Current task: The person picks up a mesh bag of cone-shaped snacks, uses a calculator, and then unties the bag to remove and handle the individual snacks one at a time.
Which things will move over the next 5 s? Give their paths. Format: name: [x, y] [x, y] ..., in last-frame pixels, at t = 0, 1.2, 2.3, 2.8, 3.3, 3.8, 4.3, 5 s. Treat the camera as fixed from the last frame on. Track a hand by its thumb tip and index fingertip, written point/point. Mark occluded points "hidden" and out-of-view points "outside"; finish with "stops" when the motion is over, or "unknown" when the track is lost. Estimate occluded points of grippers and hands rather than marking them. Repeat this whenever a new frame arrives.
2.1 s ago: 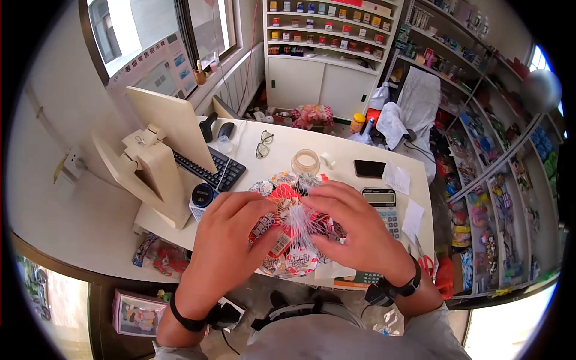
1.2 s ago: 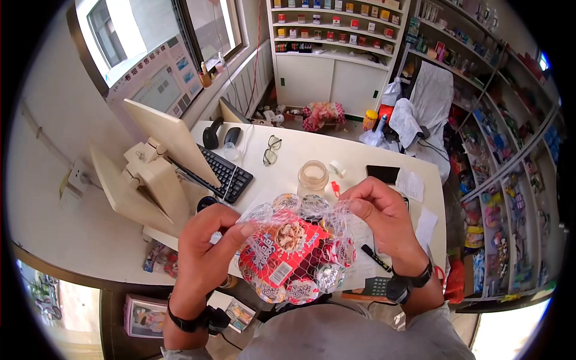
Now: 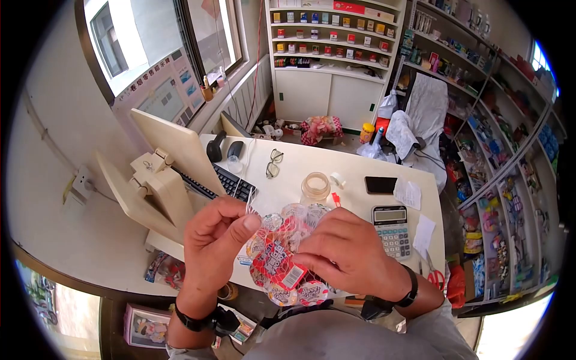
white plastic mesh bag: [286, 241] [310, 265] [317, 283] [334, 277] [316, 287] [310, 282] [309, 267] [321, 276]
left hand: [255, 220]/[250, 217] [308, 277]/[302, 250] [261, 262]/[271, 251] [339, 330]/[354, 306] [285, 321]/[297, 320] [279, 339]/[295, 332] [297, 322]/[312, 313] [296, 321]/[304, 301]
right hand: [303, 265]/[305, 249] [326, 291]/[337, 276] [355, 328]/[356, 324] [366, 324]/[365, 321] [344, 285]/[331, 259] [353, 236]/[355, 228] [320, 292]/[326, 294] [358, 289]/[369, 281]

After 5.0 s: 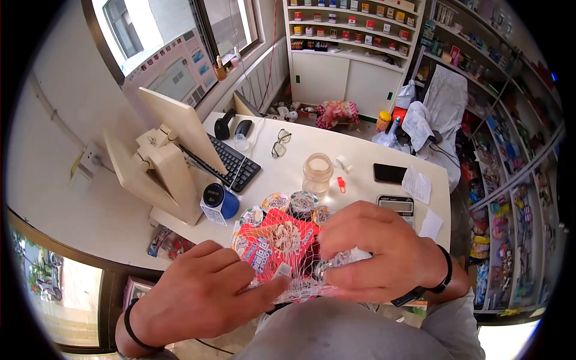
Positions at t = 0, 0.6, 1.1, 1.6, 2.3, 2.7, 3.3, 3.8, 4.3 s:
white plastic mesh bag: [292, 261] [290, 254] [292, 249] [294, 251] [295, 248] [297, 246] [297, 246] [297, 245] [297, 252]
left hand: [264, 306]/[272, 285] [229, 212]/[203, 207] [204, 220]/[209, 213] [229, 209]/[235, 211] [258, 202]/[263, 198] [259, 190]/[266, 199] [260, 178]/[262, 183] [262, 176]/[261, 178] [245, 226]/[252, 206]
right hand: [330, 282]/[343, 276] [319, 307]/[344, 293] [348, 241]/[340, 206] [346, 214]/[331, 195] [329, 195]/[333, 208] [326, 204]/[334, 214] [327, 190]/[328, 196] [328, 183]/[328, 185] [341, 226]/[329, 200]

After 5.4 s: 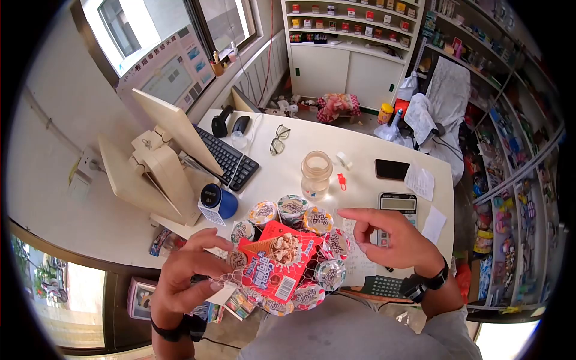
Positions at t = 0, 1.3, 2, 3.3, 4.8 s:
white plastic mesh bag: [275, 272] [271, 307] hidden hidden hidden
red Cocoa label card: [280, 260] [280, 260] [280, 260] [280, 260] [405, 288]
left hand: [220, 287]/[220, 278] [225, 298]/[223, 286] [232, 262]/[233, 244] [238, 264]/[229, 226] [329, 357]/[340, 341]
right hand: [364, 252]/[341, 215] [334, 325]/[315, 320] [354, 268]/[352, 258] [347, 257]/[351, 219] [433, 297]/[416, 292]

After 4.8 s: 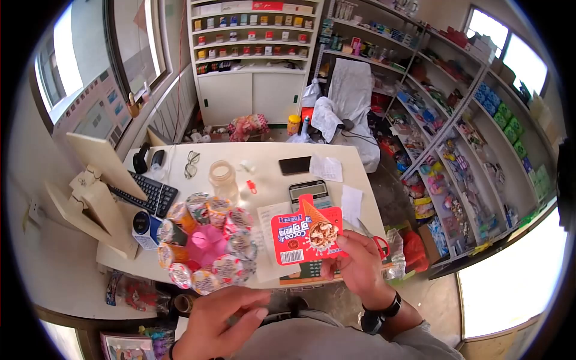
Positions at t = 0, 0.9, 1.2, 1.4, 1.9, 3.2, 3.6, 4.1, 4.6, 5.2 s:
red Cocoa label card: [307, 235] [379, 251] [357, 251] [353, 253] [351, 254] [187, 225] [195, 230] stops
left hand: [260, 311]/[263, 294] [363, 255]/[362, 253] [340, 259]/[339, 257] [336, 261]/[335, 258] [334, 267]/[334, 264] [160, 225]/[163, 226] [168, 225]/[171, 232] [167, 230]/[169, 234] [136, 258]/[132, 237] [227, 302]/[204, 293]
right hand: [342, 237]/[324, 238] [392, 239]/[386, 243] [377, 248]/[372, 251] [373, 246]/[368, 250] [369, 248]/[367, 253] [355, 251]/[351, 253] [348, 253]/[345, 256] [345, 260]/[342, 261] [355, 257]/[351, 259] [345, 266]/[342, 267]

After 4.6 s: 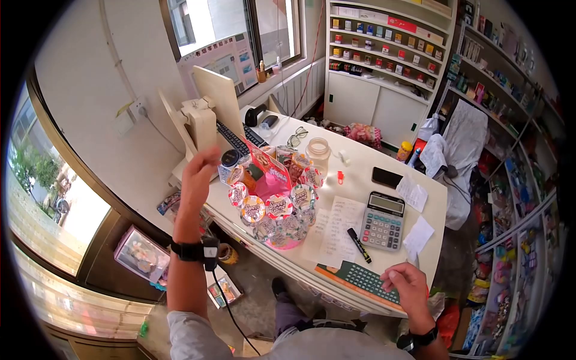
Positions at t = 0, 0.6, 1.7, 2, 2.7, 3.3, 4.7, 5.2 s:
red Cocoa label card: [269, 166] [269, 166] [285, 163] [292, 168] [282, 170] [267, 165] [265, 162] [273, 166]
pink display stand of cone snacks: [275, 196] [275, 196] [284, 198] [287, 199] [281, 200] [268, 195] [267, 188] [273, 194]
orange cone snack: [235, 175] [235, 175] [247, 177] [253, 180] [243, 181] [232, 176] [227, 170] [225, 168]
left hand: [211, 167]/[218, 151] [260, 251]/[246, 233] [257, 232]/[255, 218] [262, 238]/[260, 223] [251, 228]/[256, 222] [246, 207]/[249, 186] [231, 188]/[238, 156] [244, 210]/[244, 177]
right hand: [392, 272]/[388, 273] [378, 277]/[375, 278] [353, 283]/[351, 283] [306, 277]/[307, 277] [299, 296]/[301, 296] [274, 224]/[306, 208] [284, 222]/[312, 203] [279, 227]/[301, 210]

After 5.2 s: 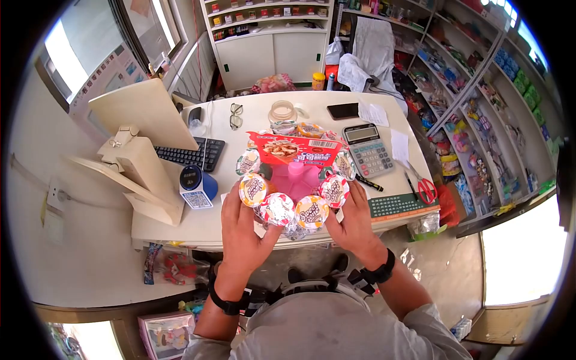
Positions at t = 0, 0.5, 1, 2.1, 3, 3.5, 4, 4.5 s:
orange cone snack: [253, 190] [254, 189] [254, 189] hidden [364, 236] [436, 202] [438, 211] [417, 216]
left hand: [277, 221]/[253, 186] [266, 223]/[262, 217] [261, 215]/[253, 204] [293, 235]/[281, 194] [368, 233]/[338, 186] [437, 212]/[430, 195] [438, 219]/[436, 208] [419, 230]/[415, 213]
right hand: [323, 211]/[335, 181] [331, 211]/[335, 200] [331, 215]/[331, 210] [351, 210]/[363, 181] [395, 244]/[382, 231] [437, 233]/[434, 227] [443, 232]/[431, 235] [424, 240]/[413, 241]

